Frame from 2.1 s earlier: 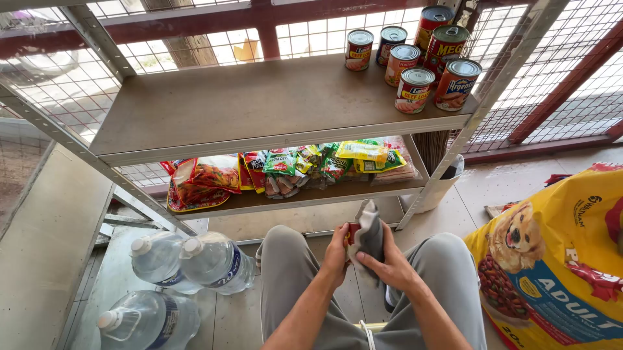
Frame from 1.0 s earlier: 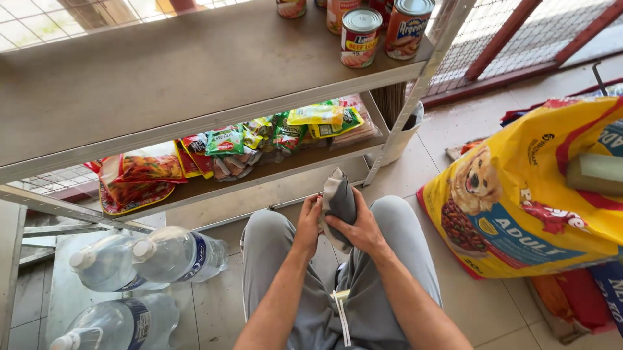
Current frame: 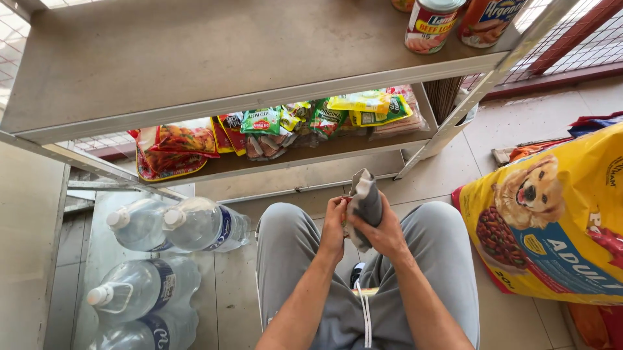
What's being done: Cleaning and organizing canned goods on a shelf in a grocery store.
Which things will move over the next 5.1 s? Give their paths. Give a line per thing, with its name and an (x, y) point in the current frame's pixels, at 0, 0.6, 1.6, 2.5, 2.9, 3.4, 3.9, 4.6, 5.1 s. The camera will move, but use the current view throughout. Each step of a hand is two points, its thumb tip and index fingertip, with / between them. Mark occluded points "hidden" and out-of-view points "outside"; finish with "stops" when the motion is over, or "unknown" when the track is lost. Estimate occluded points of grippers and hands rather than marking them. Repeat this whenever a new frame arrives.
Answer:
small red and yellow beef loaf can: (348, 209) (358, 220) (355, 220) (355, 214) (347, 207) (344, 208) (350, 211) (344, 213) hidden
grey and white cloth: (364, 205) (385, 197) (378, 197) (384, 206) (356, 222) (360, 227) (371, 225) (357, 218) (343, 217)
left hand: (341, 202)/(347, 198) (353, 208)/(352, 197) (341, 202)/(352, 196) (370, 225)/(356, 197) (356, 223)/(347, 196) (355, 223)/(349, 195) (361, 222)/(349, 195) (359, 224)/(349, 196) (356, 214)/(337, 192)
right hand: (344, 220)/(364, 189) (370, 201)/(378, 203) (352, 221)/(373, 199) (368, 223)/(380, 204) (366, 234)/(354, 202) (360, 240)/(349, 212) (374, 235)/(360, 209) (362, 230)/(350, 204) (352, 222)/(340, 199)

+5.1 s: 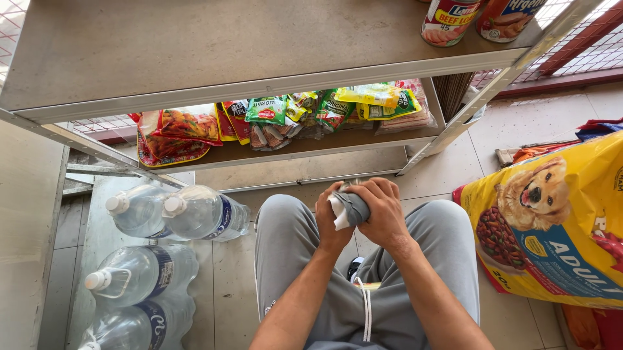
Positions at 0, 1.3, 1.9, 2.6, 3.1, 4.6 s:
grey and white cloth: (349, 209) (358, 219) (369, 218) (396, 205) (361, 219) (360, 220)
left hand: (361, 206)/(343, 183) (350, 211)/(341, 183) (359, 214)/(346, 187) (368, 212)/(351, 186) (361, 218)/(356, 191) (366, 216)/(361, 189)
right hand: (357, 215)/(347, 190) (360, 231)/(344, 201) (356, 220)/(354, 204) (400, 212)/(398, 203) (351, 230)/(352, 201) (364, 234)/(355, 205)

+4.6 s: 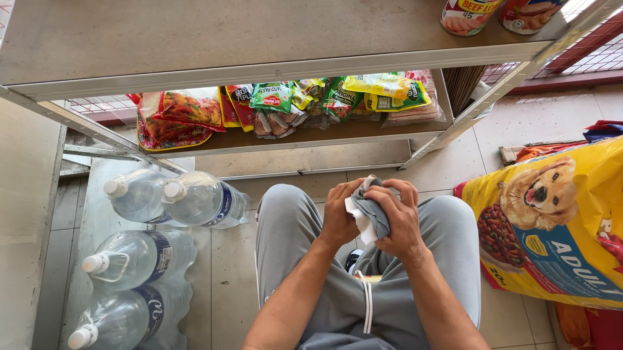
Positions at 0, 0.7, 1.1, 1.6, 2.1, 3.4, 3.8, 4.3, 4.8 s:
grey and white cloth: (367, 211) (371, 223) (406, 199) (378, 206) (374, 214) (379, 208) (375, 207) (395, 201) (378, 208)
left hand: (372, 208)/(368, 179) (367, 223)/(375, 196) (376, 223)/(375, 189) (370, 205)/(364, 178) (370, 205)/(362, 179) (376, 206)/(362, 182) (371, 205)/(361, 180) (375, 205)/(361, 178) (377, 210)/(370, 183)
right hand: (371, 226)/(362, 195) (364, 234)/(359, 209) (402, 200)/(407, 181) (374, 220)/(370, 189) (359, 219)/(367, 201) (372, 214)/(368, 191) (372, 212)/(366, 191) (408, 193)/(405, 182) (372, 209)/(366, 189)

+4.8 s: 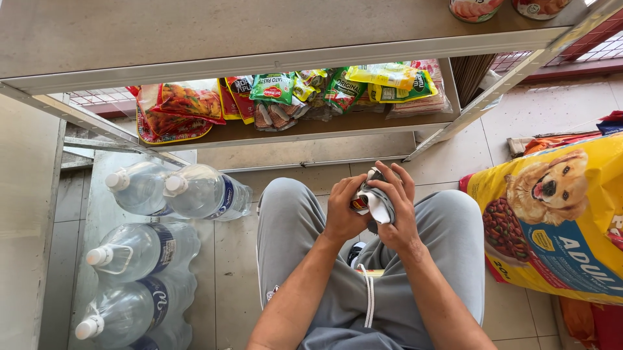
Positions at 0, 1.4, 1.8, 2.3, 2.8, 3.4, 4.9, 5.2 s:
small red and yellow beef loaf can: (360, 201) (351, 191) hidden hidden hidden (360, 189) outside outside
grey and white cloth: (378, 202) (362, 221) (363, 209) (366, 202) (362, 206) (377, 212) (407, 177) (399, 179)
left hand: (377, 204)/(370, 176) (376, 201)/(366, 172) (367, 194)/(365, 175) (366, 197)/(365, 175) (370, 202)/(365, 176) (373, 209)/(357, 182) outside outside
right hand: (372, 204)/(365, 183) (350, 239)/(344, 202) (353, 219)/(347, 189) (360, 218)/(353, 186) (360, 236)/(349, 195) (381, 214)/(361, 200) (437, 156)/(412, 164) (429, 154)/(407, 160)

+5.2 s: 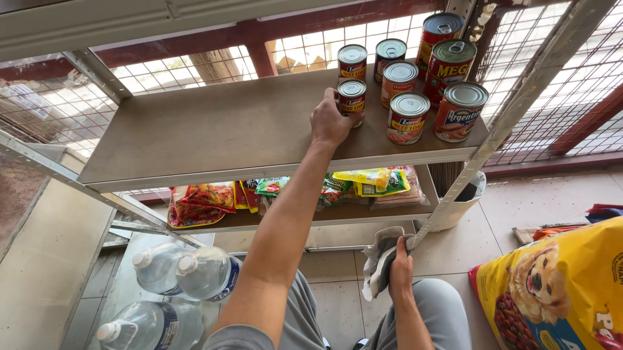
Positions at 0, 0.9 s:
left hand: (363, 117)/(340, 96) (358, 109)/(351, 113)

